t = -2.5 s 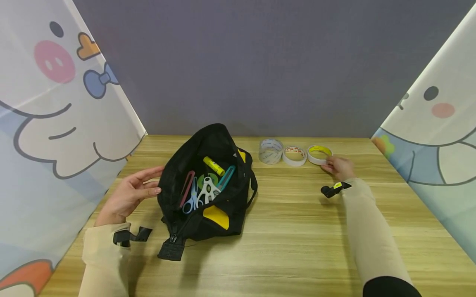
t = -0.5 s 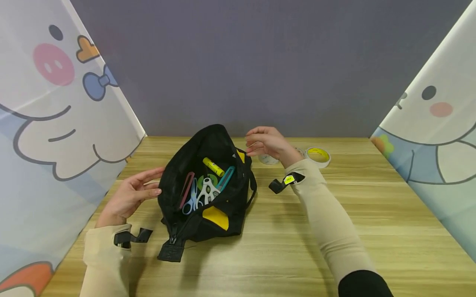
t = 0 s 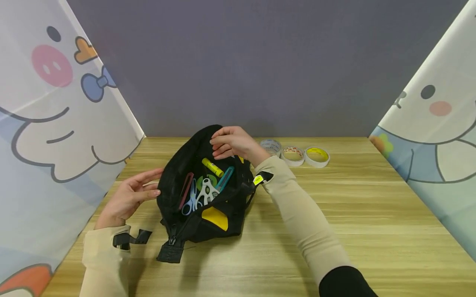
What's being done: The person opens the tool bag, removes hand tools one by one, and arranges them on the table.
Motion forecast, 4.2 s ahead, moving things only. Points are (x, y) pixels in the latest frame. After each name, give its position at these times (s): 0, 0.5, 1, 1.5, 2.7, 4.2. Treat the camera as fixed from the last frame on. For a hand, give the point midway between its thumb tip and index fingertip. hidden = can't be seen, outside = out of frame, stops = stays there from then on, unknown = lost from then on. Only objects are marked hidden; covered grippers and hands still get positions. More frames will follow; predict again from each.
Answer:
white-handled scissors: (207, 188) (207, 188) (207, 188) (207, 188) (205, 192) (204, 166)
right hand: (208, 140) (190, 146) (192, 168) (203, 178) (207, 191) (202, 167)

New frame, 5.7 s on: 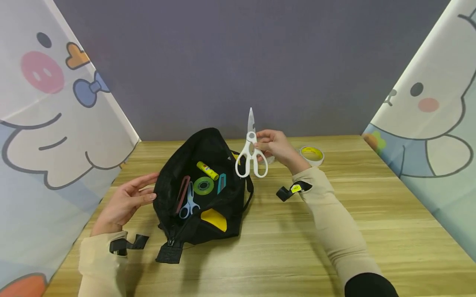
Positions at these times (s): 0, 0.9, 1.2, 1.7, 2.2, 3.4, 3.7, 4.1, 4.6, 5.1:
white-handled scissors: (251, 145) (272, 173) (269, 186) (267, 193) stops
right hand: (252, 142) (275, 172) (272, 185) (269, 193) (271, 195) (214, 155) (198, 148) (190, 152) (199, 166) (205, 172)

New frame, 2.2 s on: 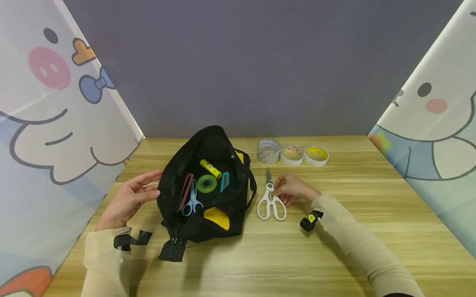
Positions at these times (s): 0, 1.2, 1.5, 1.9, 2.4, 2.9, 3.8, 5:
yellow glue stick: (210, 168) (210, 168) (210, 168) (210, 168) (210, 168) (208, 168) (202, 167) (213, 158)
right hand: (274, 195) (218, 153) (202, 146) (194, 150) (203, 164) (208, 171) (203, 173) (217, 167)

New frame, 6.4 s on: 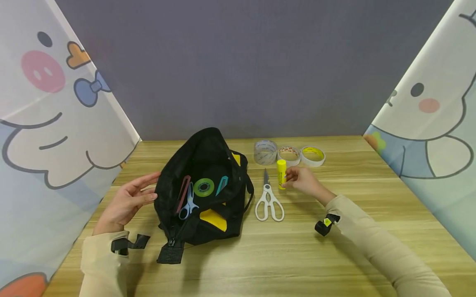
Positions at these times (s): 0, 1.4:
yellow glue stick: (282, 174) (285, 185)
right hand: (285, 184) (284, 148)

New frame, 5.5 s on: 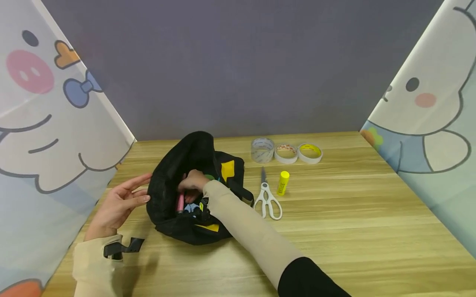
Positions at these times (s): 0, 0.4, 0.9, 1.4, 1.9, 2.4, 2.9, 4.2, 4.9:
pink utility knife: (181, 197) (182, 194) (182, 184) (185, 178) (186, 175) (191, 170) (203, 166) (285, 164) (306, 190)
right hand: (177, 195) (180, 192) (179, 184) (184, 178) (184, 171) (185, 165) (198, 163) (283, 161) (305, 188)

